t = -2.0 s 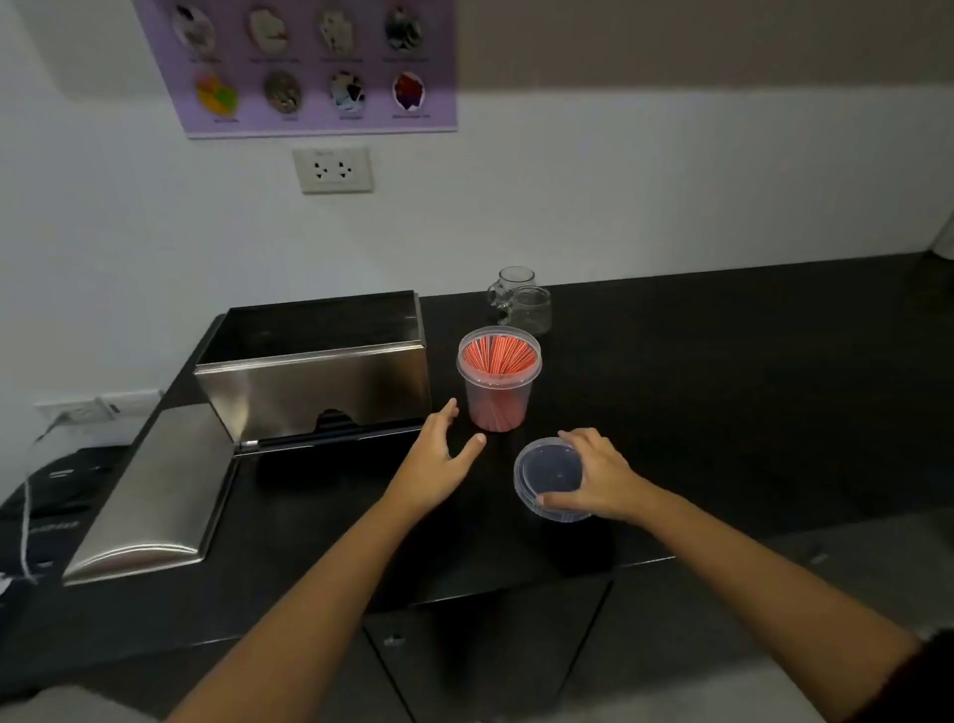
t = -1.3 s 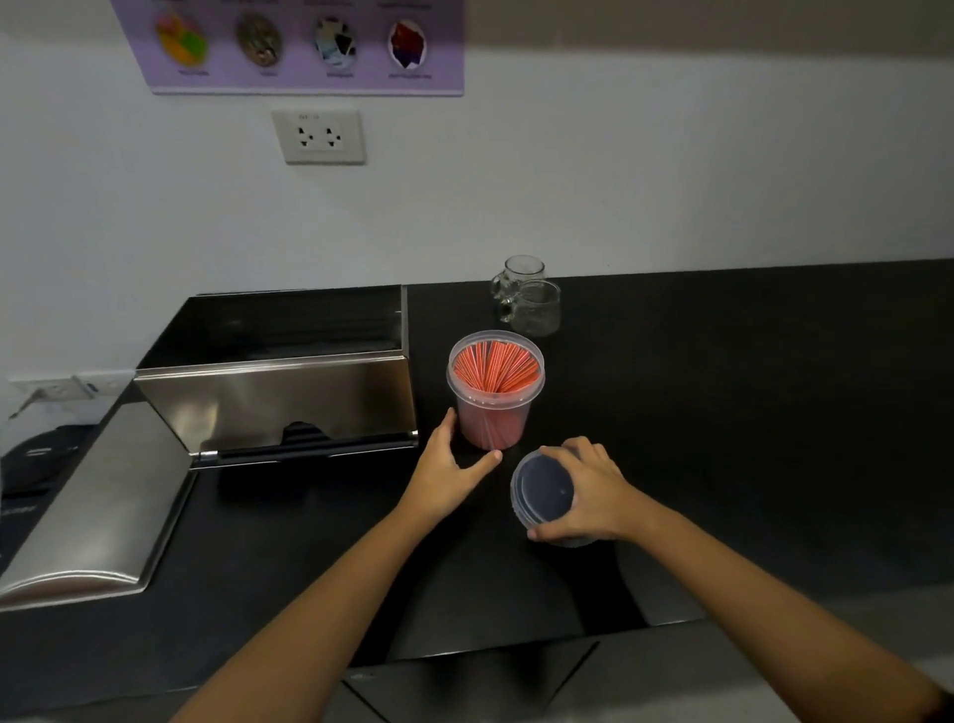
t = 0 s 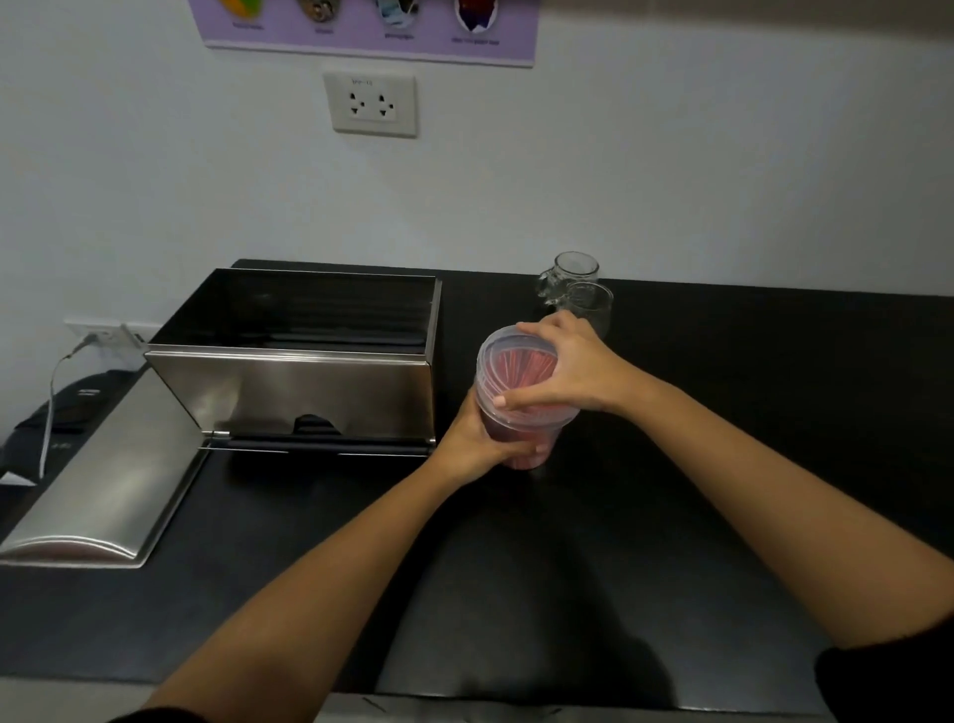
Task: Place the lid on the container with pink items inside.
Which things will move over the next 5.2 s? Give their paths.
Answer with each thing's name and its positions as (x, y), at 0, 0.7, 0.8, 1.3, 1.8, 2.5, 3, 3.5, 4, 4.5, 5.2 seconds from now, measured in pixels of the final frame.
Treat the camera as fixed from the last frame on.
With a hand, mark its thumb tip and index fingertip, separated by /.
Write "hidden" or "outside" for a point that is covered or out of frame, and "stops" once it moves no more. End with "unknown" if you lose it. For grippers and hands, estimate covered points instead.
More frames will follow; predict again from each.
left hand: (539, 451)/(499, 374) (534, 452)/(497, 385) (534, 453)/(497, 388) (535, 454)/(497, 389) (534, 454)/(498, 389) (533, 454)/(495, 389) (535, 456)/(497, 389) (534, 456)/(496, 390) (534, 453)/(496, 396) (534, 458)/(493, 398) (520, 477)/(490, 439)
right hand: (494, 399)/(512, 320) (492, 411)/(505, 327) (493, 415)/(508, 325) (500, 413)/(497, 323) (489, 414)/(506, 331) (532, 419)/(502, 333) (493, 399)/(526, 330) (530, 422)/(510, 331) (518, 422)/(515, 330) (515, 424)/(515, 330) (525, 408)/(526, 321)

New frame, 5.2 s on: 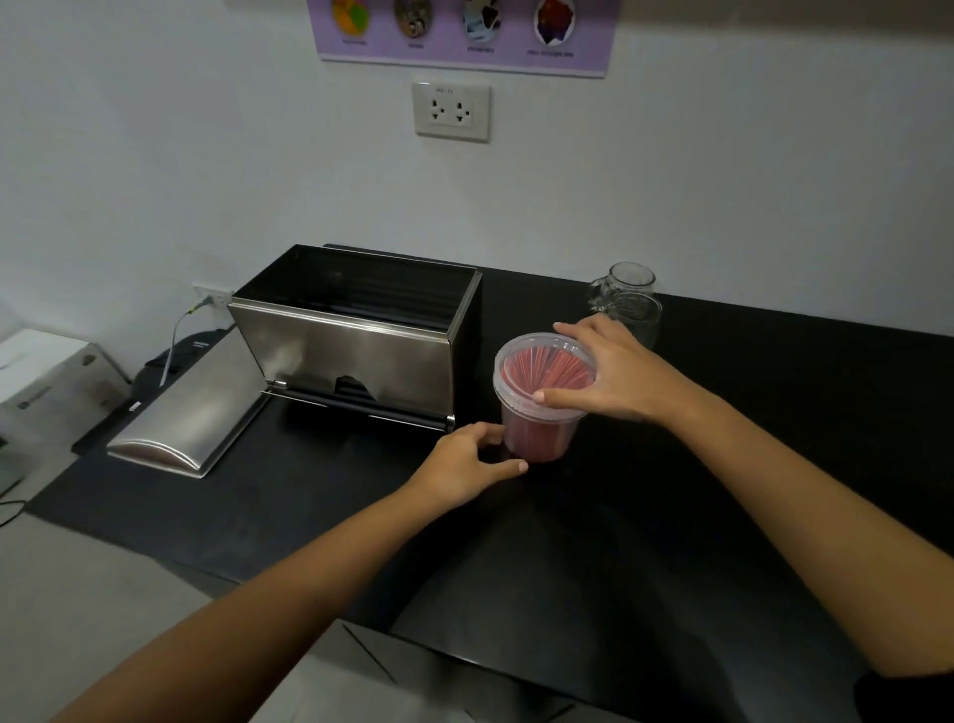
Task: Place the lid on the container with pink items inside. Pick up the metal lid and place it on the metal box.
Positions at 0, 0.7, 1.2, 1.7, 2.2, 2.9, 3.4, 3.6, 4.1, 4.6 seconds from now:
curved steel lid: (197, 407) (197, 407) (197, 407) (197, 407) (215, 399) (236, 409) (224, 408) (224, 404) (217, 396) (175, 345)
left hand: (525, 465)/(506, 427) (364, 478)/(374, 467) (206, 473)/(213, 460) (157, 383)/(161, 375) (223, 332)/(243, 321) (240, 351)/(254, 318) (222, 348)/(235, 345) (223, 335)/(237, 335) (217, 324)/(238, 321) (167, 291)/(195, 295)
right hand: (530, 395)/(551, 316) (402, 424)/(417, 371) (224, 445)/(254, 404) (182, 434)/(231, 400) (136, 453)/(224, 409) (195, 409)/(260, 405) (182, 407)/(252, 397) (179, 402)/(251, 396) (180, 398)/(246, 391) (132, 362)/(131, 368)

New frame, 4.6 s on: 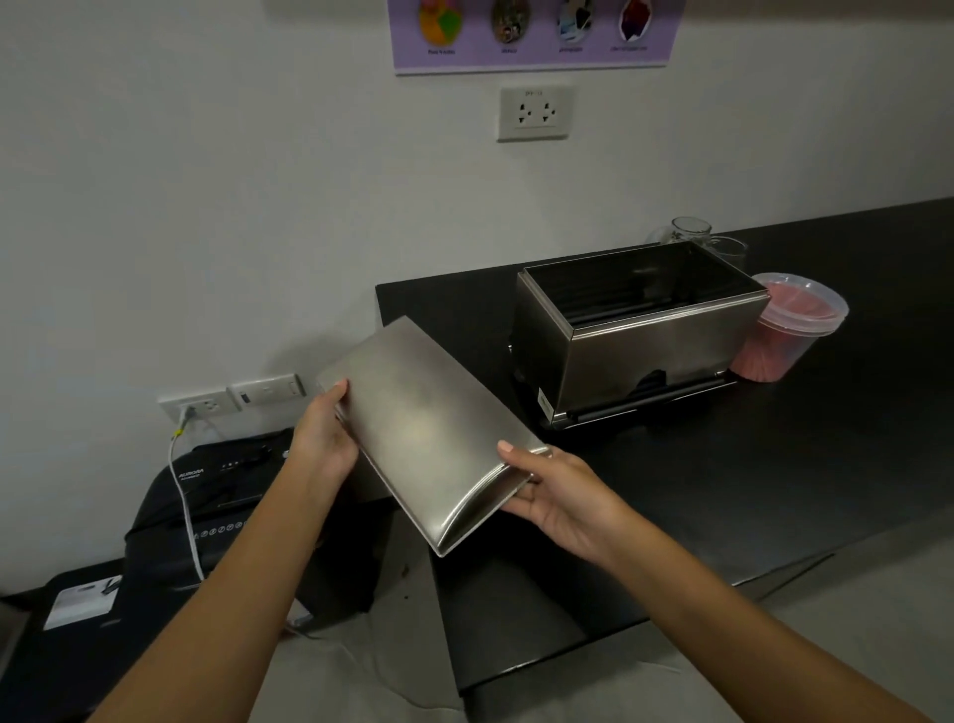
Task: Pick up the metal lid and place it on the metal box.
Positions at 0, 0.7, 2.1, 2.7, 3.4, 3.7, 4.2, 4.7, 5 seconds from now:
curved steel lid: (429, 429) (508, 342) (685, 242) (662, 252) (654, 274) (652, 276) (651, 277) (652, 279) (642, 283)
left hand: (352, 380)/(359, 377) (382, 304)/(391, 307) (563, 246)/(562, 250) (554, 259)/(517, 268) (562, 277)/(525, 285) (565, 275)/(525, 284) (564, 273)/(528, 282) (562, 277)/(521, 286) (544, 271)/(527, 294)
right hand: (494, 448)/(508, 452) (633, 289)/(606, 296) (730, 183)/(703, 208) (708, 204)/(693, 222) (699, 231)/(689, 236) (696, 233)/(686, 238) (696, 235)/(687, 240) (698, 236)/(694, 235) (695, 220)/(679, 247)

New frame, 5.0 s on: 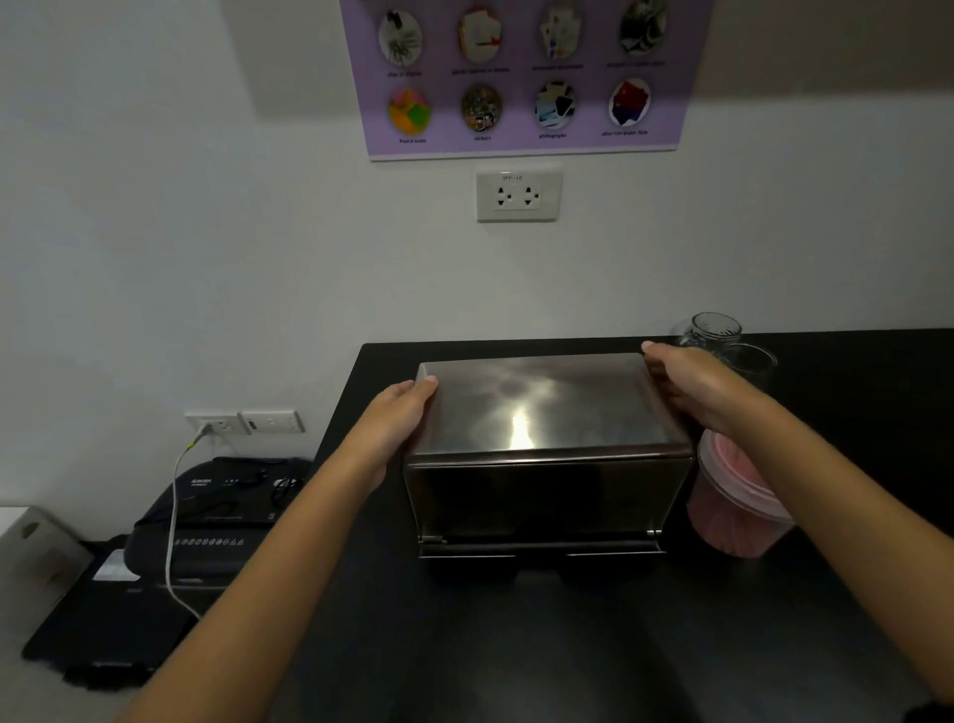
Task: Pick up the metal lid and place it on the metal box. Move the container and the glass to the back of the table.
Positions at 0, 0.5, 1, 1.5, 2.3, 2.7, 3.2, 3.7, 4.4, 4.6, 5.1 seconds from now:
left hand: (430, 376)/(430, 392) (429, 361)/(437, 384) (427, 360)/(437, 386) (444, 411)/(434, 402) (435, 401)/(432, 409) (441, 372)/(438, 399) (447, 346)/(418, 325) (594, 342)/(599, 317) (727, 368)/(706, 326) (756, 422)/(720, 382) (781, 507)/(698, 444)
right hand: (636, 339)/(635, 362) (646, 364)/(632, 370) (646, 361)/(634, 367) (658, 417)/(649, 404) (651, 388)/(641, 392) (632, 359)/(629, 367) (660, 340)/(658, 340) (834, 371)/(828, 348) (872, 372)/(859, 349) (853, 413)/(840, 386) (825, 511)/(788, 444)

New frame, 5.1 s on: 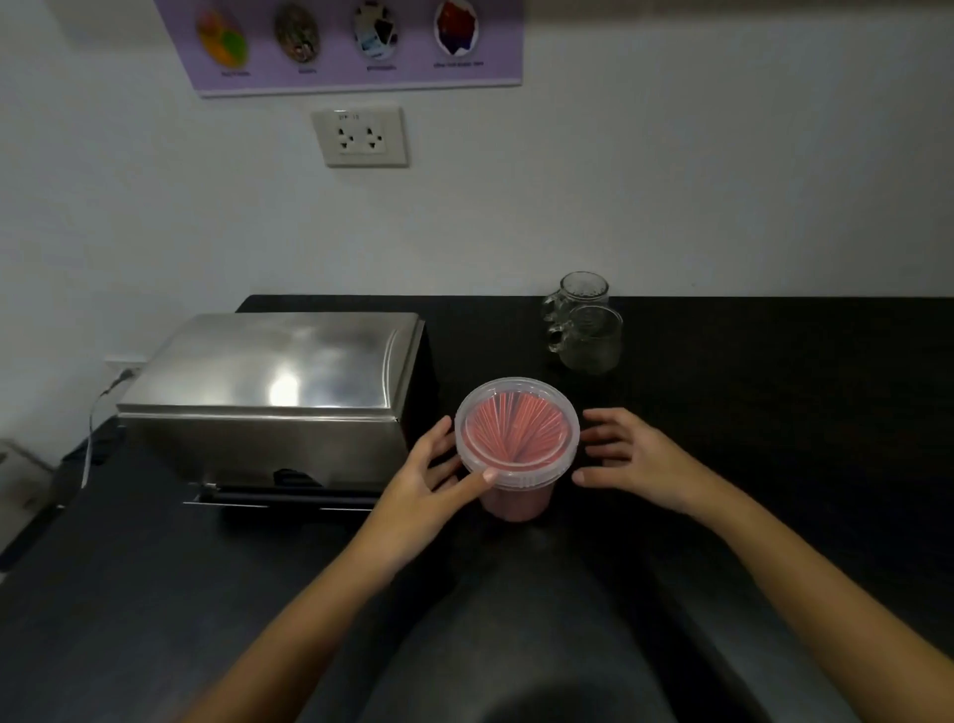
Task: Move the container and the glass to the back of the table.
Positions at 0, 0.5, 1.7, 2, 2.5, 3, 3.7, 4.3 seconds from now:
round clear plastic lid: (517, 426) (530, 405) (509, 326) (511, 317) (508, 313) (497, 286) (503, 275) (503, 275)
clear plastic container of pink sticks: (517, 467) (528, 446) (509, 363) (511, 354) (507, 348) (497, 319) (503, 307) (502, 307)
left hand: (492, 473)/(453, 406) (507, 439)/(478, 387) (483, 342)/(476, 338) (484, 342)/(478, 333) (537, 362)/(477, 332) (524, 329)/(473, 308) (524, 320)/(478, 298) (526, 327)/(459, 319)
right hand: (570, 480)/(576, 411) (514, 487)/(549, 398) (529, 390)/(552, 339) (605, 378)/(613, 352) (626, 405)/(653, 368) (627, 405)/(653, 360) stops

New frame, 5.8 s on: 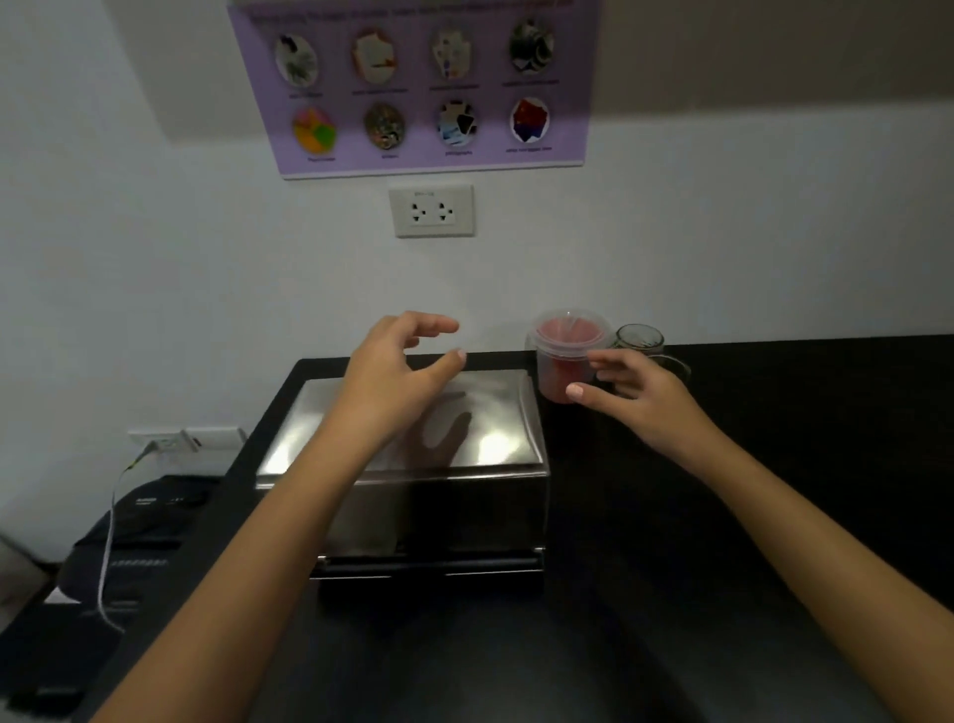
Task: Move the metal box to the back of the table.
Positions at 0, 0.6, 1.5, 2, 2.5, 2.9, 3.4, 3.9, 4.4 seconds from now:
curved steel lid: (405, 426) (415, 422) (408, 367) (411, 332) (410, 313) (410, 305) (410, 299) (406, 295) (403, 290)
stainless steel dispenser box: (417, 502) (412, 502) (409, 431) (411, 387) (409, 363) (410, 354) (410, 345) (407, 341) (405, 334)
left hand: (461, 345)/(459, 318) (316, 460)/(287, 373) (346, 422)/(308, 344) (358, 377)/(338, 315) (365, 354)/(347, 301) (363, 348)/(348, 293) (365, 340)/(347, 287) (374, 335)/(342, 296) (451, 319)/(439, 287)
right hand: (566, 389)/(579, 348) (469, 494)/(529, 407) (459, 428)/(490, 361) (453, 385)/(487, 327) (452, 366)/(481, 315) (454, 356)/(482, 308) (454, 348)/(484, 300) (456, 345)/(484, 299) (594, 325)/(594, 320)

